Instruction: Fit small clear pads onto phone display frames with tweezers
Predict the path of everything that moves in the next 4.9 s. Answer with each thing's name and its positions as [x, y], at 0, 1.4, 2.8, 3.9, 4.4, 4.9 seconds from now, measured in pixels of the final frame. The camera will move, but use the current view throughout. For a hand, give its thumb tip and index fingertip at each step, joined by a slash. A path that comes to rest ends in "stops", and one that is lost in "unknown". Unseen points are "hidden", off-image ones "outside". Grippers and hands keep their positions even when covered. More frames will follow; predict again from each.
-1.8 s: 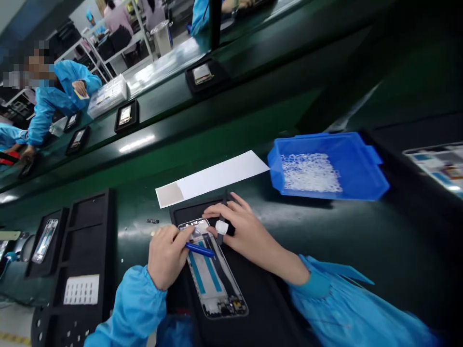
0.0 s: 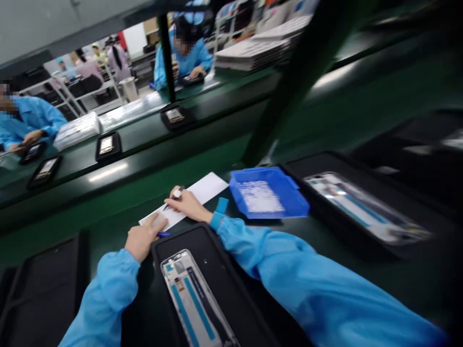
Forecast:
blue pen-shaped tool with cream tip: [163, 234] [154, 224] [172, 239] [173, 239] hidden hidden
black tweezers with white pad: [175, 197] [211, 205] [205, 239] [199, 239] stops
left hand: [156, 234]/[165, 221] [150, 228]/[157, 216] [175, 251]/[172, 257] [173, 248]/[171, 253] unknown
right hand: [164, 201]/[169, 201] [187, 209]/[197, 213] [185, 242]/[197, 249] [187, 244]/[197, 248] [184, 245]/[195, 241] [184, 244]/[194, 244]

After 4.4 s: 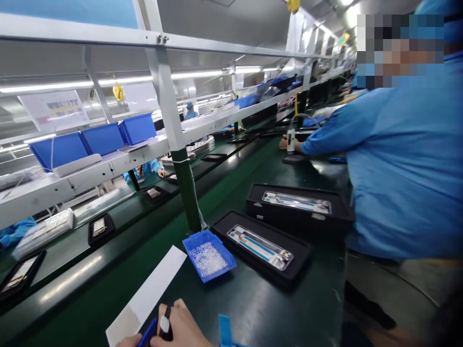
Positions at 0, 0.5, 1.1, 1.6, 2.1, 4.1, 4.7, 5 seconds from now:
blue pen-shaped tool with cream tip: hidden hidden [150, 343] [150, 344] outside outside outside outside
black tweezers with white pad: [166, 323] [166, 323] [172, 328] [169, 334] [232, 346] [200, 335] outside [136, 346]
right hand: [157, 345]/[166, 333] [155, 342]/[163, 335] [156, 342]/[166, 346] [154, 345]/outside [212, 337]/[207, 330] [170, 344]/[171, 341] outside outside

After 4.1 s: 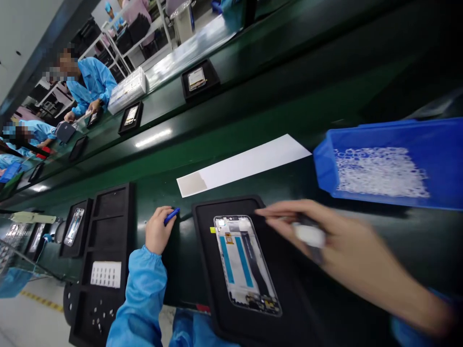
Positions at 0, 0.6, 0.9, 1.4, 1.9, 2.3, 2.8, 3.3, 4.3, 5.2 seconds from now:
blue pen-shaped tool with cream tip: [171, 216] [178, 223] [172, 213] [177, 225] [150, 241] [173, 248] [178, 232] [183, 229] [185, 227] [179, 219]
black tweezers with white pad: [310, 236] [193, 206] [207, 202] [230, 208] [249, 226] [253, 240] [258, 238] [259, 237] [256, 244] [403, 166]
left hand: [173, 216]/[175, 213] [179, 216]/[182, 211] [170, 214]/[173, 209] [186, 219]/[190, 216] [142, 235]/[176, 238] [168, 238]/[195, 250] [192, 230]/[183, 224] [193, 232]/[179, 222] [196, 230]/[181, 221] [194, 218]/[178, 215]
right hand: [252, 220]/[249, 215] [182, 212]/[181, 205] [190, 209]/[191, 201] [203, 215]/[206, 205] [217, 229]/[218, 216] [219, 237]/[220, 225] [225, 236]/[227, 221] [230, 240]/[226, 223] [235, 237]/[225, 225] [366, 183]/[344, 160]

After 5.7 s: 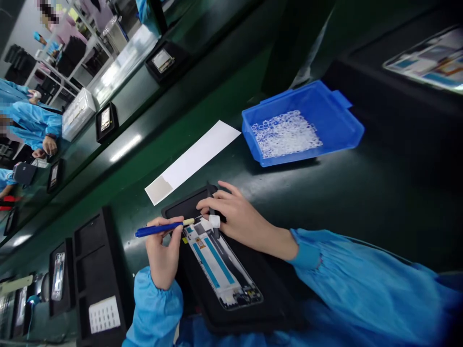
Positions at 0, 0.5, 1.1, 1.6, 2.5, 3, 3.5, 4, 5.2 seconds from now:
blue pen-shaped tool with cream tip: [164, 227] [170, 227] [172, 226] [188, 229] [213, 241] [178, 195] [181, 196] [181, 196] [194, 207]
black tweezers with white pad: [213, 215] [215, 214] [215, 214] [215, 215] [218, 217] [185, 163] [177, 167] [178, 167] [225, 205]
left hand: [178, 225]/[166, 224] [184, 224]/[174, 222] [188, 224]/[178, 220] [198, 224]/[196, 220] [193, 233]/[200, 223] [165, 201]/[174, 190] [168, 200]/[178, 193] [168, 199]/[179, 192] [195, 215]/[191, 224]
right hand: [217, 211]/[199, 210] [216, 211]/[201, 210] [222, 212]/[200, 209] [220, 212]/[201, 210] [213, 212]/[201, 213] [173, 167]/[177, 171] [170, 174]/[174, 175] [170, 174]/[174, 174] [205, 208]/[217, 216]

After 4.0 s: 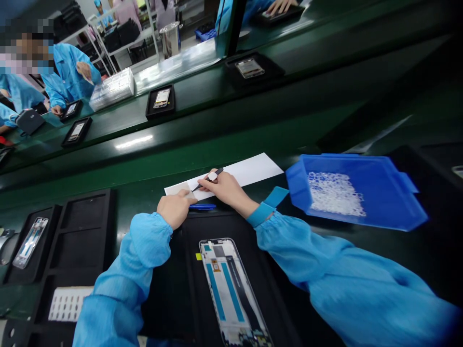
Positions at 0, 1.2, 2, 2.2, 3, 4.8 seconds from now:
blue pen-shaped tool with cream tip: [201, 206] [220, 224] [221, 224] [221, 224] [223, 226] hidden
black tweezers with white pad: [211, 177] [262, 234] [263, 234] [263, 234] [263, 243] outside
black tray with yellow-tabbed phone frame: [231, 291] [231, 291] [231, 291] [231, 291] [231, 291] outside
left hand: [187, 204]/[199, 201] [218, 232]/[211, 239] [216, 233]/[213, 239] stops
right hand: [198, 181]/[203, 183] [239, 230]/[247, 242] [238, 229]/[250, 242] [239, 230]/[249, 242] [240, 237]/[247, 246] outside

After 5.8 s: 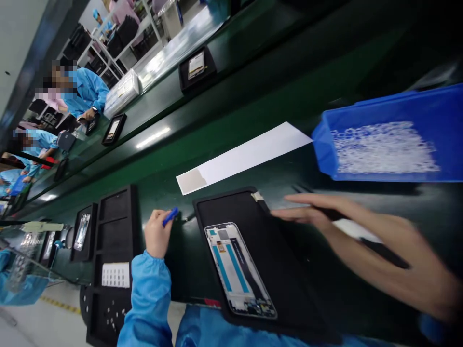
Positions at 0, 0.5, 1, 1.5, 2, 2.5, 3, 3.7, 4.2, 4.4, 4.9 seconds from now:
blue pen-shaped tool with cream tip: [170, 217] [184, 217] [188, 220] [167, 240] [184, 238] [181, 229] [182, 236] [183, 233] [180, 225] [184, 229] [200, 227]
black tweezers with white pad: [351, 228] [253, 220] [250, 225] [258, 233] [260, 230] [259, 218] [256, 228] [257, 223] [439, 146] [427, 142] [254, 229]
left hand: [172, 215]/[173, 213] [181, 220]/[185, 219] [217, 223]/[209, 219] [160, 233]/[190, 236] [198, 229]/[208, 240] [201, 225]/[196, 227] [206, 227]/[199, 231] [207, 225]/[197, 228] [199, 221]/[191, 222] [204, 224]/[196, 223] [218, 226]/[213, 224]
right hand: [287, 214]/[271, 199] [232, 214]/[224, 206] [223, 225]/[218, 209] [227, 229]/[225, 214] [229, 228]/[227, 211] [228, 222]/[226, 205] [229, 223]/[228, 208] [232, 222]/[232, 208] [370, 147]/[380, 133] [386, 143]/[377, 124] [251, 226]/[231, 217]

